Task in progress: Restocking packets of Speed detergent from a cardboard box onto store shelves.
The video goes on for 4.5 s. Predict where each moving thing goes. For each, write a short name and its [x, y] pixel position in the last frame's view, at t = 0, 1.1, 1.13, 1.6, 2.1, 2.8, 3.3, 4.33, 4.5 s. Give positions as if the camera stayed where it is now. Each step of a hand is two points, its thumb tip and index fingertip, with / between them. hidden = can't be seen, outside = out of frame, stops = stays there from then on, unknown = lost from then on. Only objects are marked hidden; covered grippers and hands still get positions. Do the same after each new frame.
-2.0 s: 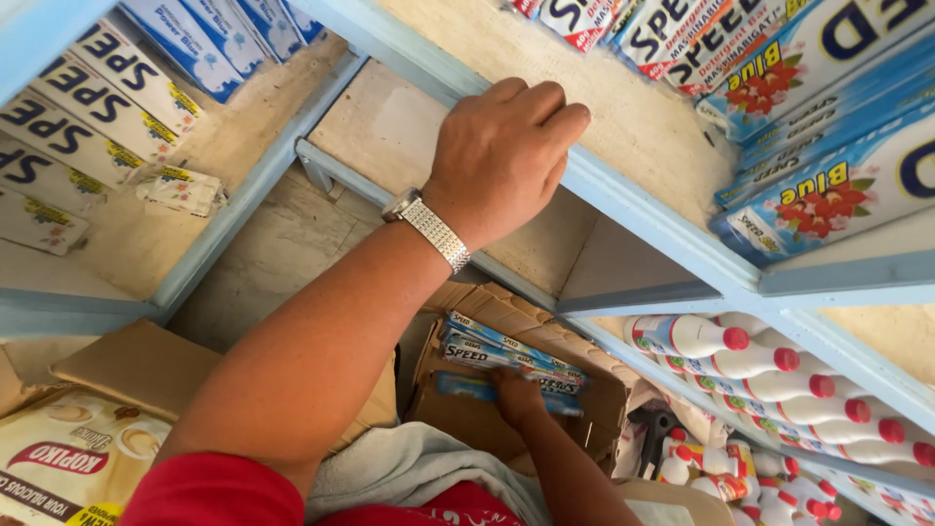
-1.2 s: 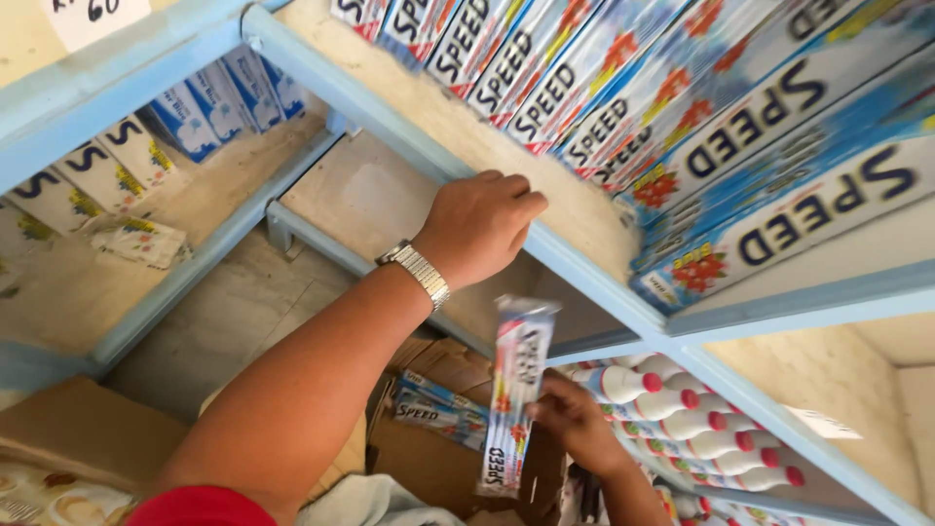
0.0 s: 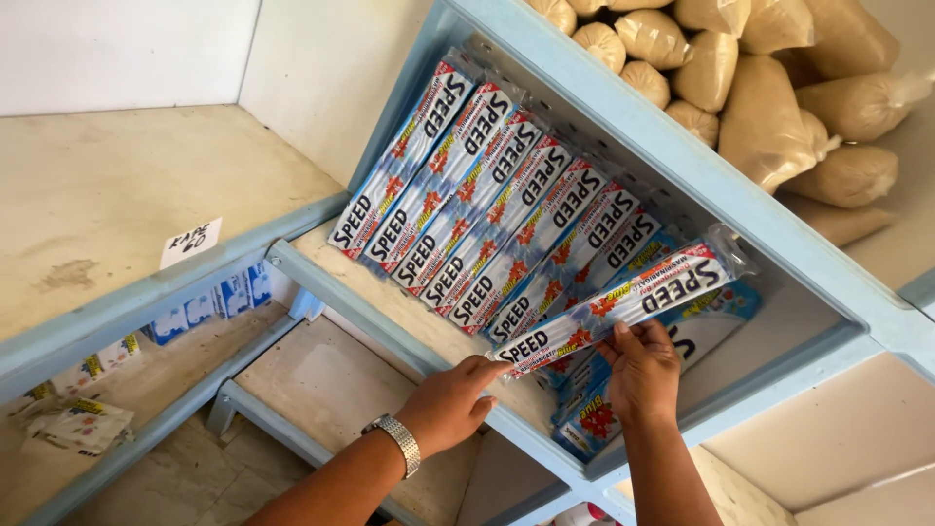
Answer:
Speed detergent packet: [621, 304] [558, 271] [558, 272] [560, 265] [544, 257] stops
Speed detergent packet: outside outside outside outside outside outside outside outside [508, 504]
left hand: [490, 404]/[507, 365] [487, 405]/[500, 384] [487, 406]/[499, 385] [486, 405]/[495, 390] [493, 382]/[502, 372] [490, 382]/[503, 364] [490, 384]/[503, 364] [492, 382]/[502, 368] [491, 391]/[503, 371]
right hand: [621, 325]/[623, 317] [573, 270]/[570, 268] [573, 270]/[570, 269] [569, 280]/[594, 259] [456, 509]/[459, 496] outside outside outside outside/[510, 509]

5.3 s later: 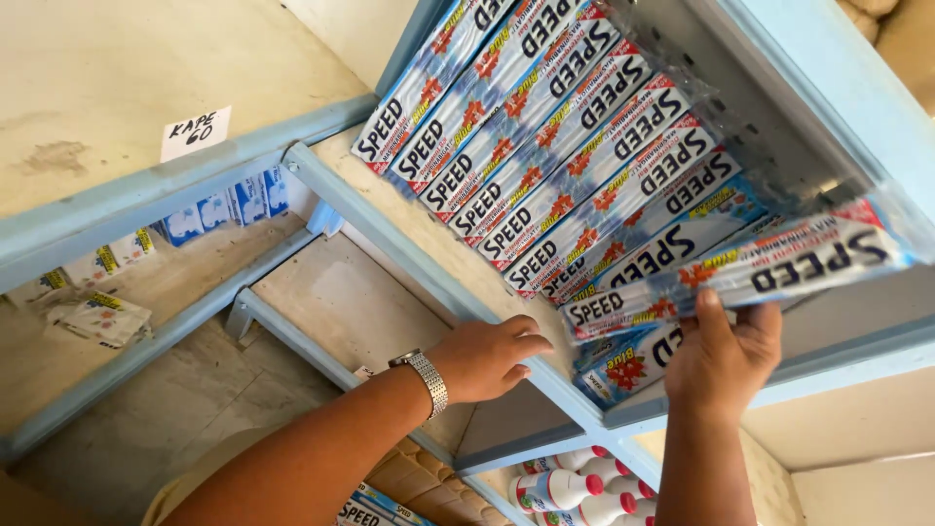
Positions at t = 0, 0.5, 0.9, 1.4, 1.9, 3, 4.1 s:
Speed detergent packet: [730, 278] [660, 226] [651, 222] [653, 219] [667, 214] [686, 272] [686, 272]
Speed detergent packet: [373, 516] [373, 516] [373, 516] [373, 516] [373, 516] [399, 497] outside
left hand: [525, 375]/[545, 350] [519, 363]/[531, 354] [518, 362]/[528, 352] [518, 360]/[525, 352] [518, 354]/[528, 346] [526, 349]/[540, 340] [527, 342]/[545, 337]
right hand: [706, 295]/[738, 274] [671, 236]/[689, 212] [664, 229]/[678, 203] [615, 277]/[662, 244] [588, 290]/[647, 248] [409, 525]/[405, 492] outside

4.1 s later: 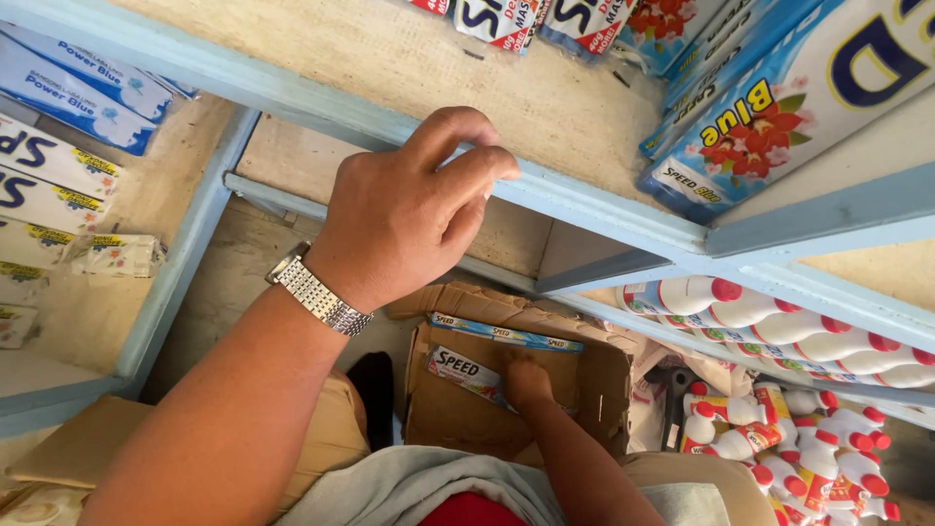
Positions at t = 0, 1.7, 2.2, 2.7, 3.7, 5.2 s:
Speed detergent packet: [489, 381] hidden hidden [675, 483] outside hidden
left hand: [483, 190]/[502, 173] [457, 217]/[464, 199] [480, 230]/[492, 212] [505, 274]/[521, 250] [481, 263]/[489, 249] [481, 200]/[479, 205]

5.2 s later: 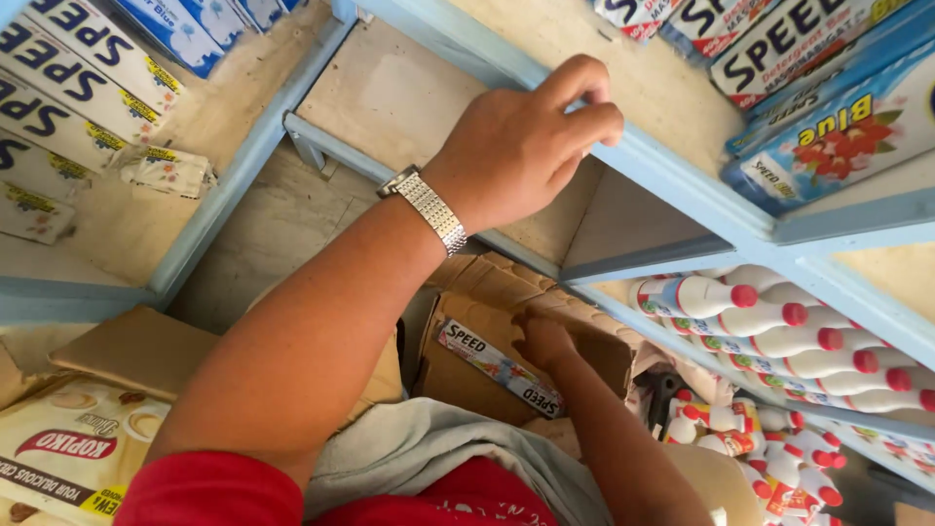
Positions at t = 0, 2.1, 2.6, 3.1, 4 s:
Speed detergent packet: [497, 365] hidden [604, 396] [788, 291] outside
left hand: [590, 143]/[597, 143] [566, 174]/[579, 157] [568, 240]/[586, 207] [586, 285]/[629, 238] [565, 174]/[584, 143]

